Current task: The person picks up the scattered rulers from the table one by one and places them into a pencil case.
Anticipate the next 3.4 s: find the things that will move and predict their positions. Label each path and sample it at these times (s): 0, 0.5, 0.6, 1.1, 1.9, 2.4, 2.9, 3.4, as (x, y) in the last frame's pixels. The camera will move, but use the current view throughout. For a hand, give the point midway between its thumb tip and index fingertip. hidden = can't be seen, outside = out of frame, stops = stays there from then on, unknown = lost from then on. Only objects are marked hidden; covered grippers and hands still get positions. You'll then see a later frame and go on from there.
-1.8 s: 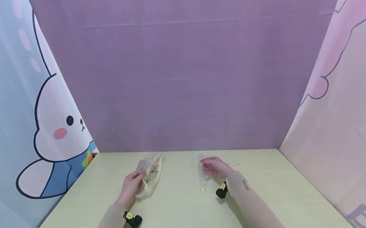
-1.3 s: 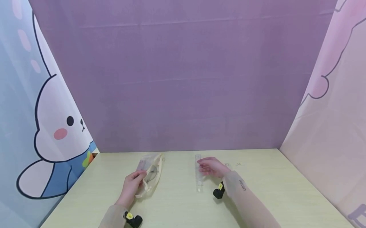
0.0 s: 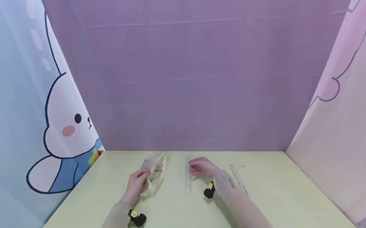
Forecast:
frosted clear ruler: (188, 174) (181, 173) (178, 173) (167, 173) (158, 173) (155, 173) hidden hidden
right hand: (187, 164) (181, 163) (178, 163) (167, 163) (160, 165) (157, 168) (157, 167) (173, 161)

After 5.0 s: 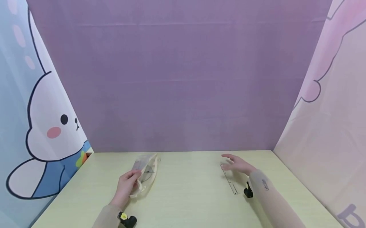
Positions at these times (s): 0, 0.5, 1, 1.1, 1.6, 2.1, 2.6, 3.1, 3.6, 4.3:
right hand: (222, 161) (225, 172) stops

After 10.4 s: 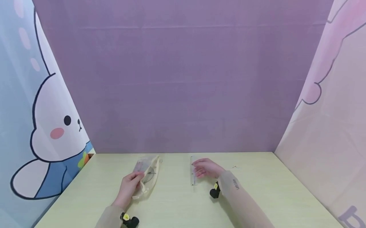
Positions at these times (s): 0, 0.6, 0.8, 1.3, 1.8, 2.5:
clear ruler with black markings: (193, 172) (187, 173) (185, 173) (179, 175) (176, 177) (172, 177)
right hand: (192, 166) (186, 166) (184, 166) (178, 169) (175, 171) (171, 173)

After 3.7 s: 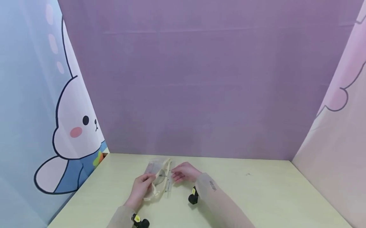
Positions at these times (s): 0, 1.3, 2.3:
clear ruler with black markings: (170, 179) (161, 179) hidden
right hand: (170, 173) (162, 175) (196, 166)

